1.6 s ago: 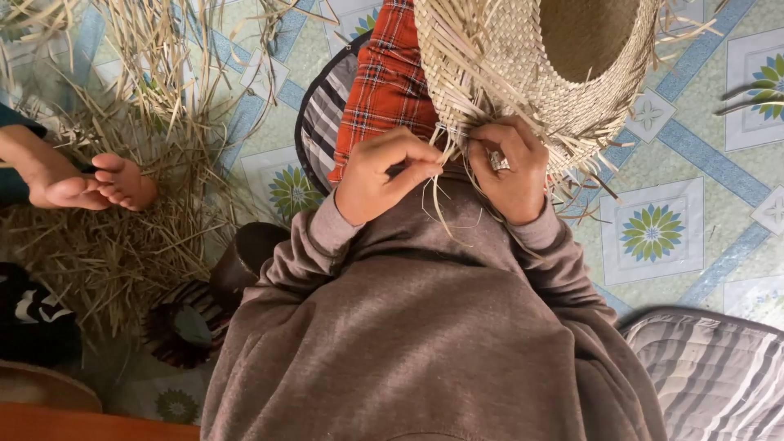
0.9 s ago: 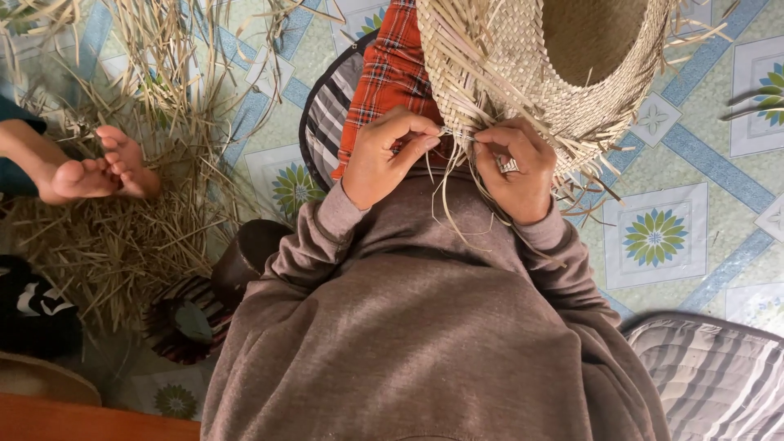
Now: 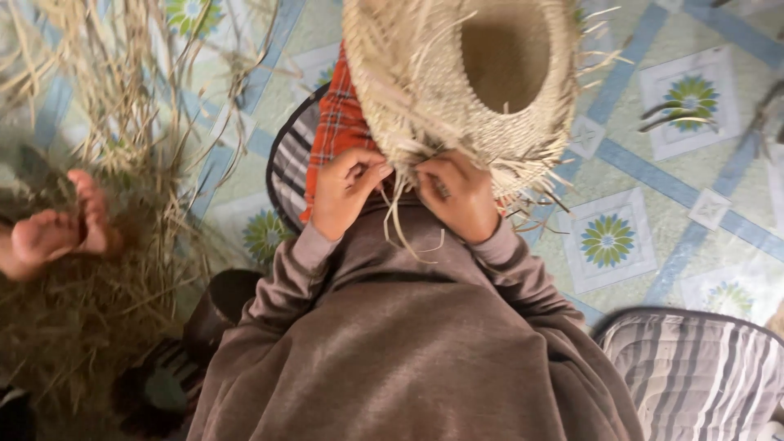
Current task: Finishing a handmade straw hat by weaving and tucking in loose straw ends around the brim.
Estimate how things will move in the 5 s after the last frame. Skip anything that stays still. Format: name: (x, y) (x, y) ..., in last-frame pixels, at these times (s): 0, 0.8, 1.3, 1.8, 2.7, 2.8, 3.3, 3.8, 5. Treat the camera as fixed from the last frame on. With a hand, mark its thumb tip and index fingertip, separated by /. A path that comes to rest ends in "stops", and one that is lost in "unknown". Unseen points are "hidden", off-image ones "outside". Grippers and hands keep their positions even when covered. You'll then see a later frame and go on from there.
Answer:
woven straw hat: (463, 76) (463, 60) (456, 59) (451, 99) (447, 107) (452, 109) (452, 104) (454, 105) (437, 88)
left hand: (386, 168)/(384, 161) (394, 187)/(380, 187) (384, 184)/(379, 189) (379, 185)/(377, 188) (363, 168)/(362, 168) (366, 169)/(362, 170) (375, 179)/(366, 172) (378, 182)/(363, 175) (379, 185)/(372, 180)
right hand: (424, 170)/(420, 166) (424, 187)/(423, 187) (416, 187)/(407, 184) (430, 185)/(394, 183) (465, 213)/(461, 217) (424, 196)/(410, 201) (426, 180)/(413, 186) (423, 174)/(413, 180) (414, 177)/(391, 181)

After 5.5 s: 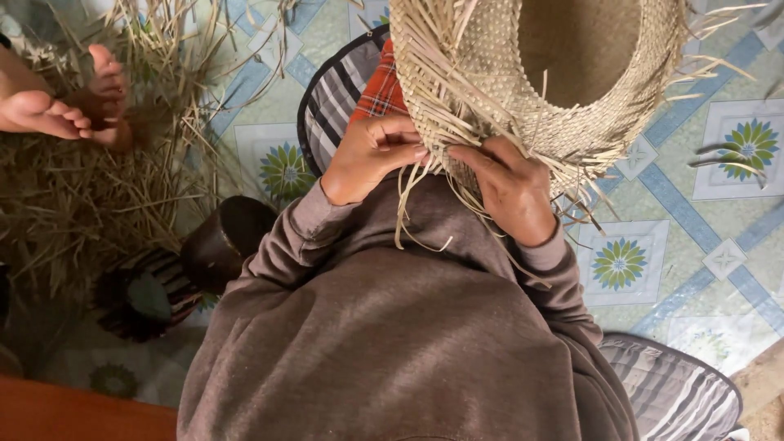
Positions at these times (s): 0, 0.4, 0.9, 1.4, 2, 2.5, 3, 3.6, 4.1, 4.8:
woven straw hat: (537, 76) (533, 73) (537, 43) (533, 43) (539, 49) (532, 72) (533, 65) (542, 57) (554, 80) (550, 86)
left hand: (429, 153)/(429, 138) (422, 150)/(428, 137) (426, 159)/(425, 148) (428, 160)/(425, 159) (427, 154)/(416, 158) (426, 154)/(434, 134) (421, 142)/(426, 114) (413, 144)/(432, 143) (427, 183)/(437, 177) (434, 149)/(433, 141)
right hand: (480, 156)/(449, 148) (481, 156)/(451, 150) (478, 155)/(455, 153) (473, 164)/(449, 163) (473, 159)/(454, 156) (462, 152)/(462, 152) (446, 154)/(441, 144) (460, 152)/(439, 143) (470, 146)/(456, 143) (467, 154)/(461, 152)

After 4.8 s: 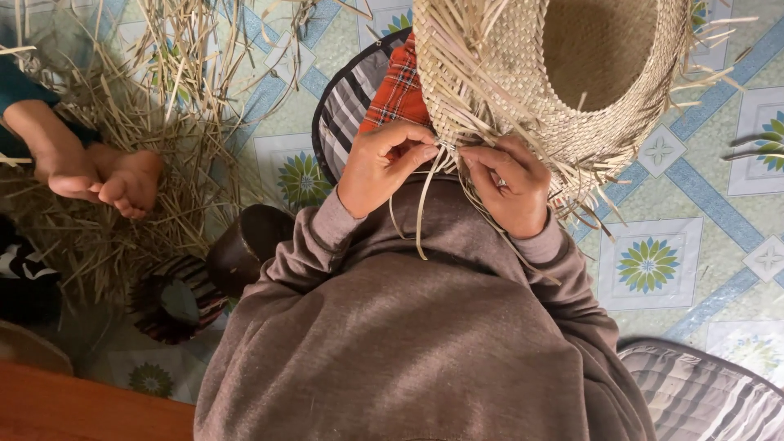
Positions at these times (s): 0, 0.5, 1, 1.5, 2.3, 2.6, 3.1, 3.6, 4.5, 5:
woven straw hat: (549, 80) (545, 81) (544, 87) (537, 80) (531, 71) (536, 72) (524, 56) (523, 56) (524, 49) (542, 34)
left hand: (436, 147)/(435, 139) (441, 139)/(430, 145) (439, 151)/(437, 151) (412, 139)/(409, 144) (417, 121)/(411, 130) (430, 140)/(419, 133) (428, 151)/(431, 125) (412, 154)/(409, 148) (432, 132)/(424, 144) (436, 139)/(432, 152)
right hand: (470, 151)/(464, 149) (473, 149)/(460, 148) (481, 151)/(464, 147) (532, 161)/(495, 152) (482, 154)/(461, 152) (484, 157)/(460, 153) (484, 153)/(464, 152) (490, 160)/(468, 156) (490, 154)/(471, 145) (490, 157)/(474, 147)

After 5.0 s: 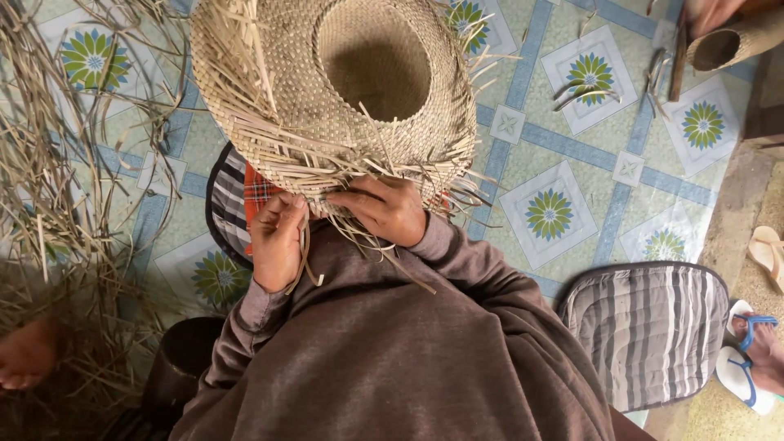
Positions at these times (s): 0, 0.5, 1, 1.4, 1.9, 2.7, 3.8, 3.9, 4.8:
woven straw hat: (337, 88) (331, 82) (335, 115) (338, 117) (338, 117) (333, 115) (348, 76) (350, 77) (349, 86)
left hand: (301, 201)/(304, 213) (302, 203)/(293, 198) (306, 214)/(292, 202) (304, 211)/(301, 201) (297, 209)/(294, 195) (297, 211)/(301, 202) (281, 199)/(287, 228) (285, 209)/(286, 204) (302, 218)/(312, 215)
right hand: (348, 198)/(328, 196) (345, 196)/(335, 189) (340, 199)/(325, 199) (340, 198)/(318, 197) (344, 200)/(315, 200) (336, 194)/(318, 201) (331, 206)/(330, 203) (332, 205)/(329, 200) (338, 206)/(334, 205)

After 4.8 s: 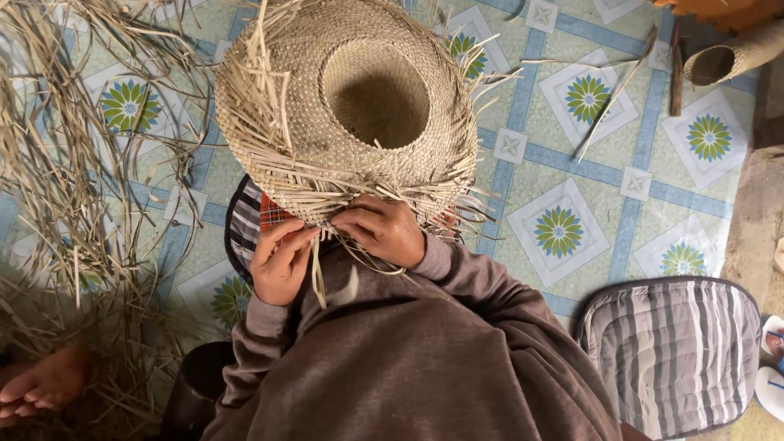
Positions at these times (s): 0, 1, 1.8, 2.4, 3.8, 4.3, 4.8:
woven straw hat: (348, 110) (340, 112) (336, 140) (348, 137) (345, 115) (344, 142) (350, 150)
left hand: (306, 234)/(315, 231) (310, 243)/(316, 235) (303, 297)/(309, 292) (308, 232)/(300, 224) (320, 227)/(312, 230) (313, 239)/(306, 255) (290, 241)/(288, 250)
right hand: (340, 222)/(336, 221) (340, 221)/(339, 221) (338, 212)/(336, 211) (338, 215)/(336, 215) (343, 219)/(340, 218) (348, 227)/(328, 227) (404, 195)/(371, 204)

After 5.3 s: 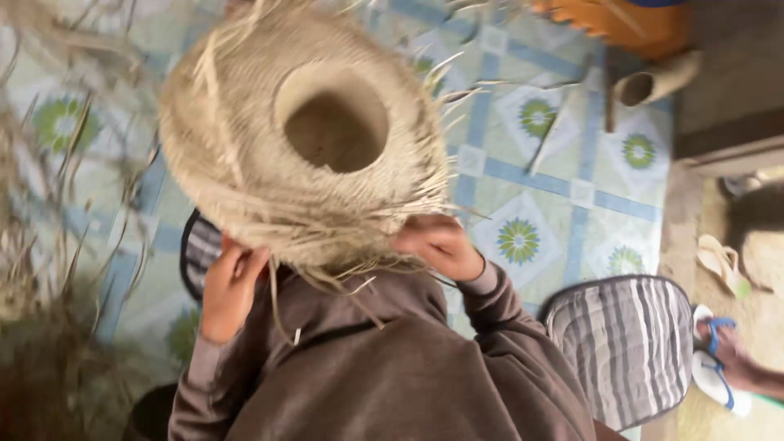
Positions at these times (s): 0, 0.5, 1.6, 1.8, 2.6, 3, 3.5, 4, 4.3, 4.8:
woven straw hat: (306, 135) (320, 133) (329, 161) (326, 163) (332, 163) stops
left hand: (261, 254)/(258, 248) (277, 243)/(273, 252) (273, 242)/(279, 247) (268, 242)/(275, 248) (295, 246)/(290, 244) (292, 249)/(288, 250) (293, 251)/(289, 246) (294, 253)/(291, 251) (296, 250)/(293, 249) (295, 252)/(294, 245)
right hand: (415, 240)/(395, 252) (341, 300)/(323, 305) (337, 241)/(326, 241) (336, 238)/(324, 239) (332, 230)/(320, 238) (326, 233)/(318, 238) (321, 235)/(316, 241) (324, 231)/(318, 234) (329, 229)/(317, 236) (332, 230)/(302, 239)

